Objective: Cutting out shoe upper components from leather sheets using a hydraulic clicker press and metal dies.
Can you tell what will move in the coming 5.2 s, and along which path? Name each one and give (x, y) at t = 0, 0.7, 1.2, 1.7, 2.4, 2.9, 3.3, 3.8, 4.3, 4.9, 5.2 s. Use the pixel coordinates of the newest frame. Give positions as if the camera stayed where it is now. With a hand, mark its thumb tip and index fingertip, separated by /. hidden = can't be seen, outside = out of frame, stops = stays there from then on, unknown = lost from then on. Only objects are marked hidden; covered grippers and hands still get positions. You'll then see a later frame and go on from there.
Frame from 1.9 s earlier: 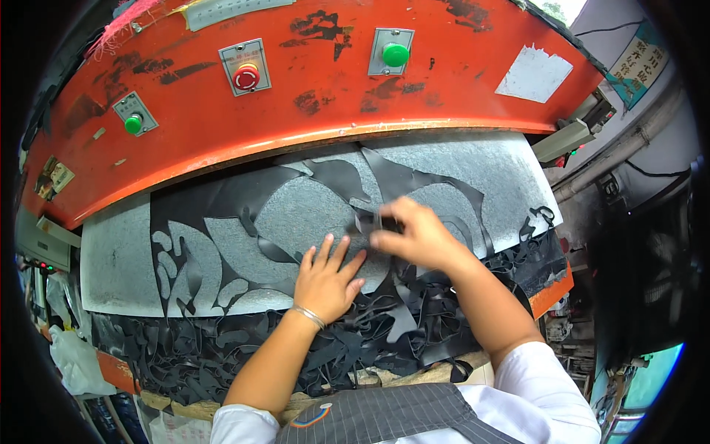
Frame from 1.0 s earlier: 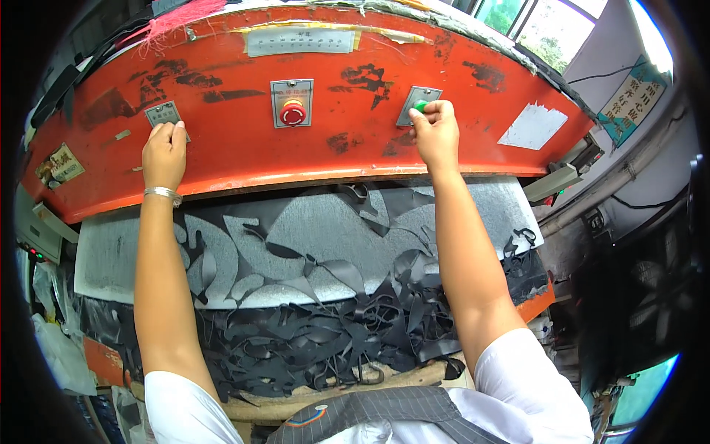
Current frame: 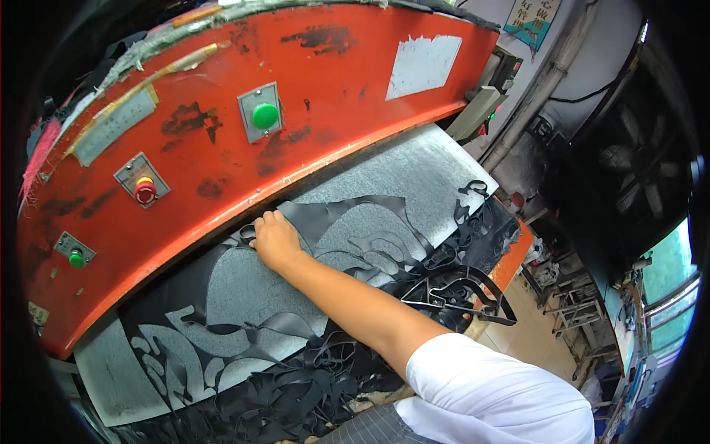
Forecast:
small metal cutting die: (250, 233) (306, 212) (313, 212) hidden hidden (430, 179) (438, 252) (284, 399) (303, 399) outside outside
left hand: (289, 434)/(289, 430) outside (163, 366)/(168, 372) (259, 436)/(256, 443) outside outside unknown
right hand: (249, 243)/(260, 226) (293, 220)/(306, 208) (290, 228)/(313, 194) (360, 241)/(371, 231) (314, 227)/(340, 210) (428, 198)/(423, 190) (436, 308)/(433, 279) outside outside outside outside

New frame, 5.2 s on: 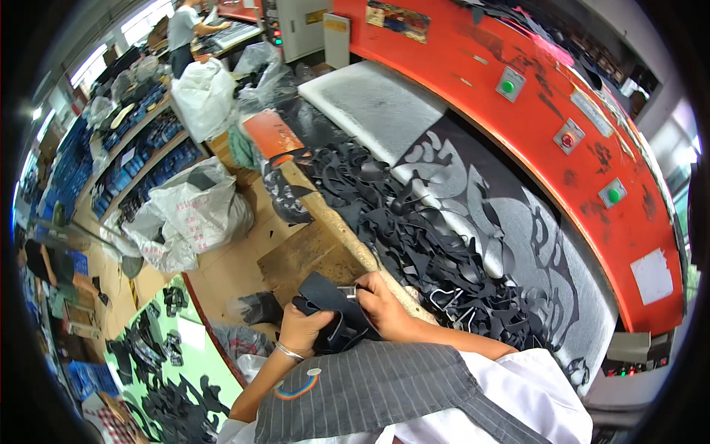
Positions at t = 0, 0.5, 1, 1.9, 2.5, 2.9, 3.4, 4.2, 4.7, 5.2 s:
small metal cutting die: (348, 293) (444, 234) (396, 245) hidden hidden hidden hidden hidden hidden hidden
large curved metal cutting die: (539, 352) (539, 352) (539, 352) (539, 352) (539, 352) (539, 352) (539, 352) (532, 355) (516, 266) (465, 220)
black leather sheet: (488, 189) (488, 189) (488, 189) (503, 204) (481, 183) (484, 190) (478, 192) (478, 192) (478, 192) (471, 184)
stack of cut black leather pieces: (331, 310) (209, 383) hidden hidden hidden hidden hidden hidden hidden hidden
left hand: (334, 311)/(332, 298) (204, 395)/(205, 389) (146, 354)/(155, 345) (472, 152)/(453, 146) (433, 133)/(431, 126) (434, 131)/(434, 124) (444, 141)/(442, 125) (467, 144)/(472, 132) (450, 150)/(463, 141) (435, 133)/(426, 126)
right hand: (356, 307)/(352, 298) (437, 270)/(435, 253) (540, 239)/(543, 230) (569, 245)/(575, 243) (546, 225)/(559, 239) (540, 245)/(542, 254) (535, 361)/(545, 358) (518, 392)/(545, 382) (500, 303)/(533, 284) (452, 256)/(479, 229)

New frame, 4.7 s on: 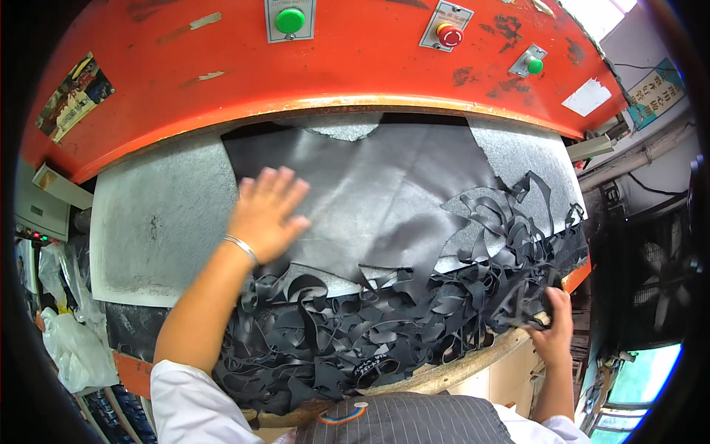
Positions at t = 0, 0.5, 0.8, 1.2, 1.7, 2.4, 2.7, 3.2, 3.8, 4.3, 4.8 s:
large curved metal cutting die: (526, 302) (438, 316) (439, 315) (383, 240) (299, 221) (301, 218) (308, 219) (325, 205) (283, 195) (267, 202) (268, 200)
black leather sheet: (372, 200) (357, 204) (349, 197) stops
left hand: (303, 223)/(300, 183) (263, 230)/(241, 227) (238, 199)/(225, 196) (255, 284)/(246, 260) (257, 281)/(233, 260) (257, 280)/(235, 259) (258, 283)/(242, 263) (261, 303)/(255, 301) (262, 309)/(252, 301) (253, 321)/(250, 303) (252, 335)/(250, 315)
right hand: (526, 326)/(549, 290) (450, 343)/(452, 300) (443, 344)/(447, 294) (397, 302)/(419, 229) (308, 264)/(314, 206) (278, 196)/(274, 192) (285, 197)/(277, 180) (315, 174)/(322, 170) (282, 162)/(295, 160) (272, 219)/(281, 164) (276, 279)/(288, 236)

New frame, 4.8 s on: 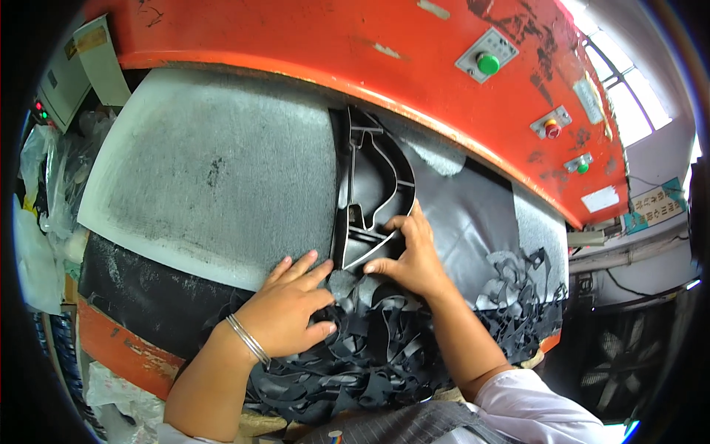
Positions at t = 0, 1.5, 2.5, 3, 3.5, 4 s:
large curved metal cutting die: (374, 186) (380, 211) (381, 201) (393, 192) stops
left hand: (331, 328)/(328, 305) (329, 328)/(327, 308) (333, 330)/(358, 286) (337, 225)/(334, 162) (331, 228)/(331, 168) (330, 220)/(333, 166)
right hand: (364, 270)/(389, 230) (375, 197)/(372, 191) (401, 179)/(407, 177) (405, 276)/(428, 218) unknown

